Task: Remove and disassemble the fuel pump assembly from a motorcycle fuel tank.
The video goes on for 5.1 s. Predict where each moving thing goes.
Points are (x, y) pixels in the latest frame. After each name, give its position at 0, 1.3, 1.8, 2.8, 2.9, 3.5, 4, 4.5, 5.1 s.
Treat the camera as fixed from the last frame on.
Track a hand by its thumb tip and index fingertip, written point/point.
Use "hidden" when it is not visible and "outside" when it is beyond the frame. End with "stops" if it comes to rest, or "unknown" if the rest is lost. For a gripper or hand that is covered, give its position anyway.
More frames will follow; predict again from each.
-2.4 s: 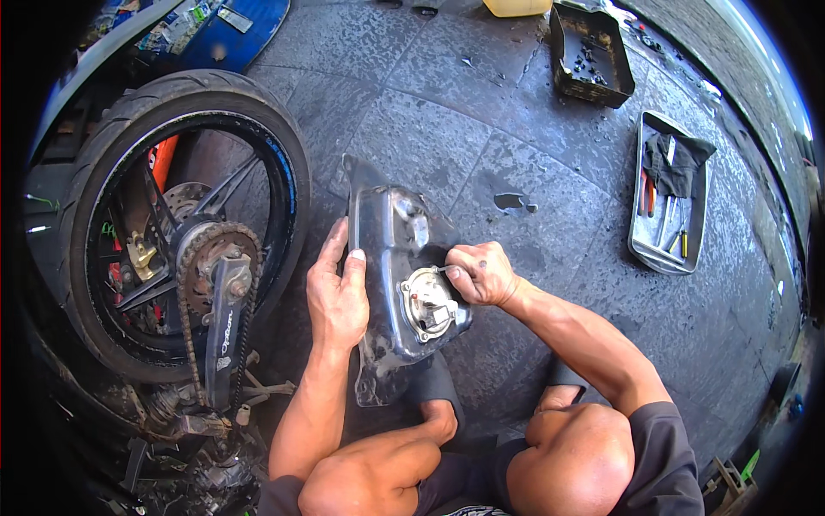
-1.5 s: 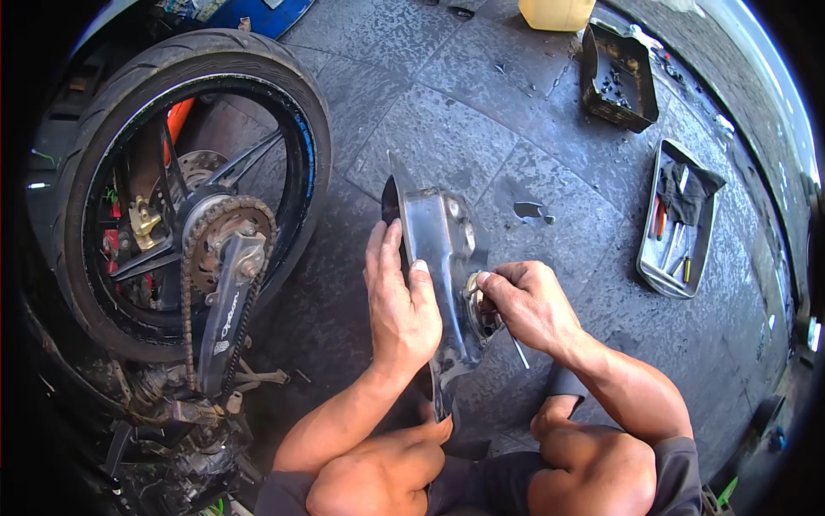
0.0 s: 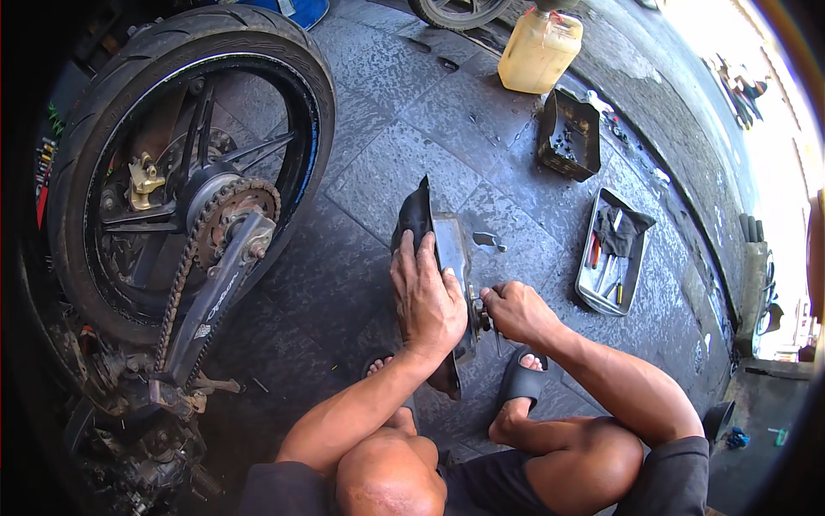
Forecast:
black metal fuel tank with pump: (445, 277) (446, 276) (428, 275) (406, 276) (407, 278) (400, 276) (406, 274) (399, 275) (365, 265)
L-shaped metal hex key: (494, 322) (485, 289) (466, 280) (452, 281) (446, 256) (511, 260) (573, 244) (532, 251) (436, 290)
left hand: (445, 271)/(426, 234) (449, 260)/(433, 226) (422, 243)/(406, 214) (388, 251)/(382, 222) (389, 253)/(382, 224) (378, 252)/(375, 222) (375, 257)/(371, 225) (371, 261)/(365, 246) (330, 253)/(320, 253)
right hand: (483, 290)/(494, 309) (485, 302)/(485, 315) (471, 285)/(476, 279) (460, 276)/(473, 278) (448, 255)/(459, 263) (504, 279)/(502, 277) (560, 255)/(569, 247) (540, 262)/(546, 259) (439, 302)/(434, 303)

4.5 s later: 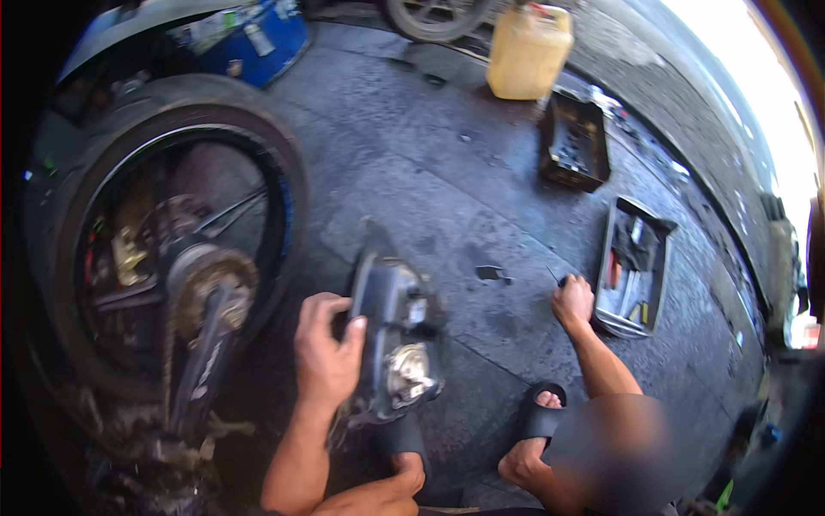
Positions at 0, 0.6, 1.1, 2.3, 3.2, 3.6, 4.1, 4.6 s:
black metal fuel tank with pump: (393, 333) (358, 321) (339, 313) (326, 305) (343, 288) (344, 295) (373, 320) (352, 312)
L-shaped metal hex key: (556, 277) (449, 330) (423, 337) (408, 325) (345, 359) (337, 363) (392, 392) (369, 384)
left hand: (362, 319)/(354, 303) (321, 309)/(312, 310) (314, 324)/(292, 305) (255, 365)/(251, 361) (270, 348)/(287, 334) (295, 301)/(316, 287) (301, 302)/(323, 292) (313, 298)/(336, 293)
right hand: (564, 289)/(570, 285) (454, 342)/(448, 343) (425, 347)/(416, 348) (412, 336)/(405, 337) (355, 365)/(367, 368) (344, 369)/(349, 378) (394, 400)/(400, 397) (373, 395)/(379, 390)

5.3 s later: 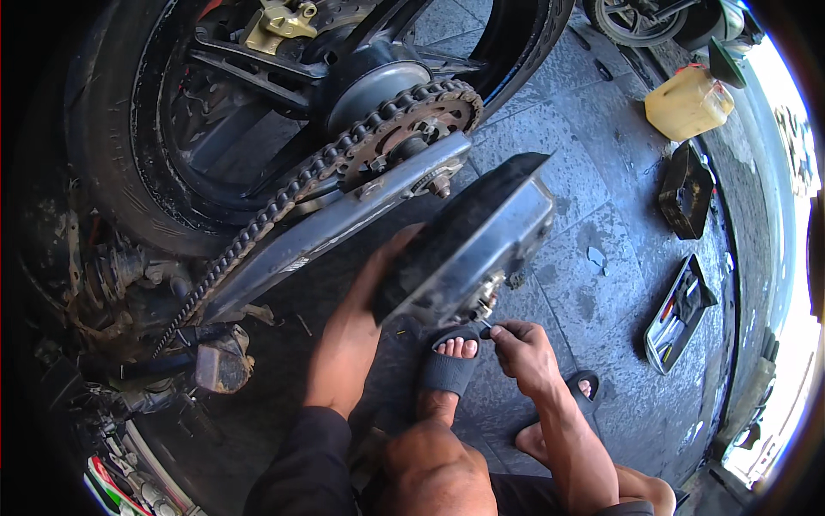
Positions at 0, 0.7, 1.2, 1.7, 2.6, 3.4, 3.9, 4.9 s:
black metal fuel tank with pump: (467, 245) (549, 268) (539, 269) (504, 240) (479, 293) (455, 247) (449, 231) (449, 231)
L-shaped metal hex key: (487, 324) (574, 335) (583, 303) (546, 284) (518, 343) (497, 297) (489, 292) (497, 294)
left hand: (453, 232)/(471, 242) (485, 249)/(494, 244) (459, 265)/(460, 267) (371, 243)/(403, 236) (416, 327)/(405, 282) (372, 278)/(380, 258) (368, 321)/(362, 309) (490, 293)/(507, 290)
right hand: (494, 327)/(487, 334) (581, 329)/(581, 329) (590, 305)/(580, 317) (561, 291)/(548, 301) (524, 344)/(516, 352) (505, 308)/(500, 319) (505, 303)/(497, 310) (518, 313)/(523, 319)

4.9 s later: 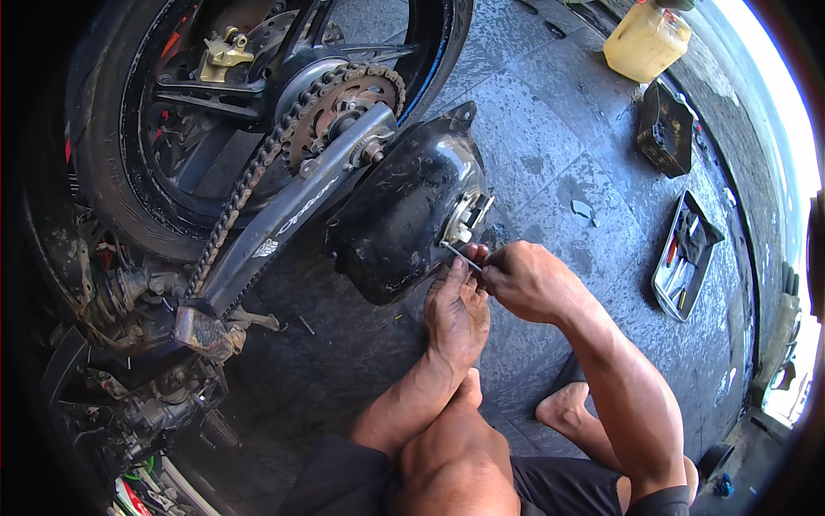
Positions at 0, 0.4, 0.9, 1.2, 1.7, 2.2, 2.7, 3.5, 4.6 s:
L-shaped metal hex key: (463, 257) (467, 263) (485, 258) (483, 255) (489, 261) (489, 256) (483, 259) (498, 263) (486, 256)
left hand: (455, 257)/(473, 251) (457, 255)/(473, 257) (472, 241)/(483, 247) (469, 239)/(479, 245) (464, 237)/(483, 240) (466, 239)/(481, 240) (464, 243)/(477, 242) (473, 239)/(486, 246) (466, 241)/(481, 244)
right hand: (486, 271)/(497, 278) (481, 279)/(500, 273) (495, 263)/(498, 260) (493, 261)/(493, 265) (489, 281)/(493, 285) (498, 281)/(506, 282) (504, 271)/(514, 272) (595, 410)/(600, 368) (513, 275)/(521, 280)

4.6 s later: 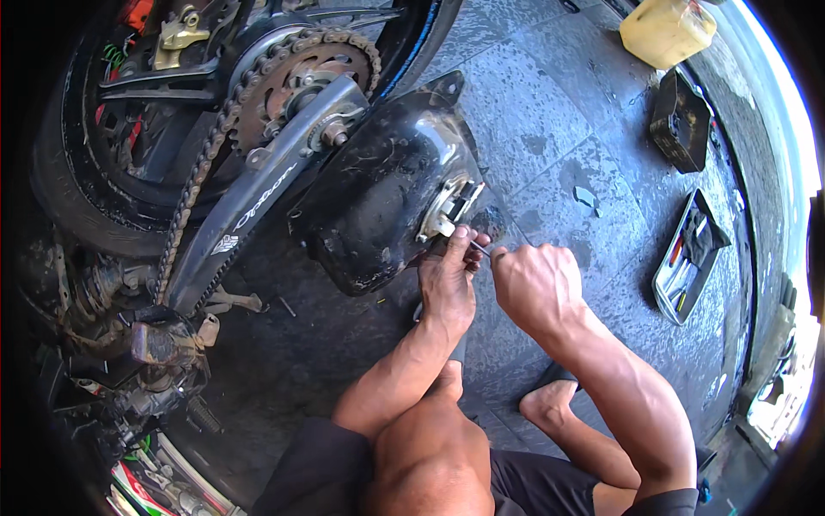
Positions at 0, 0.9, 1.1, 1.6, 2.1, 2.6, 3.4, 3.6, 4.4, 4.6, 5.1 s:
L-shaped metal hex key: (478, 246) (470, 246) (469, 243) (496, 229) (486, 200) (506, 214) (499, 207) (498, 206) (498, 207) (499, 210) (511, 208)
left hand: (457, 228)/(474, 231) (455, 232)/(470, 229) (455, 230)/(470, 226) (448, 226)/(458, 220) (477, 202)/(490, 194) (481, 196)/(489, 194) (490, 199)/(504, 198) (489, 198)/(506, 196) (491, 200)/(507, 196) (488, 201)/(504, 195) (484, 209)/(498, 200)
right hand: (507, 270)/(515, 275) (479, 249)/(498, 254) (478, 254)/(500, 254) (505, 243)/(509, 242) (505, 209)/(504, 212) (524, 229)/(521, 242) (526, 226)/(520, 218) (520, 222)/(532, 222) (516, 223)/(532, 226) (511, 220)/(527, 227) (538, 233)/(540, 236)

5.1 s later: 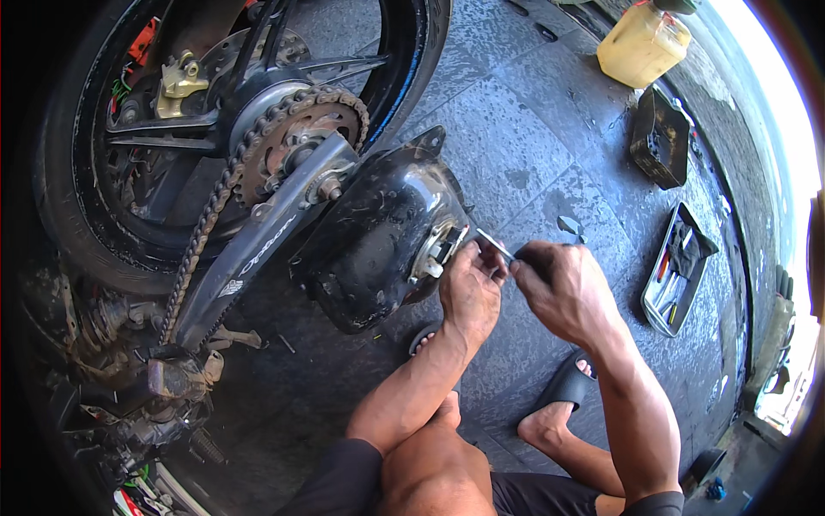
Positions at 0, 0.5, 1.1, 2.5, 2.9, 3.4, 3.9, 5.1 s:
L-shaped metal hex key: (495, 245) (456, 245) (474, 257) (454, 252) (457, 255) (465, 255) (472, 321) (441, 298)
left hand: (471, 246)/(484, 236) (450, 261)/(477, 258) (448, 247)/(476, 240) (445, 244)/(477, 230) (442, 245)/(475, 236) (450, 251)/(479, 239) (429, 286)/(458, 293) (425, 288)/(439, 283)
right hand: (520, 267)/(524, 269) (486, 263)/(488, 267) (500, 289)/(506, 283) (481, 274)/(492, 277) (486, 277)/(495, 278) (486, 273)/(501, 280) (499, 334)/(502, 332) (458, 308)/(478, 310)

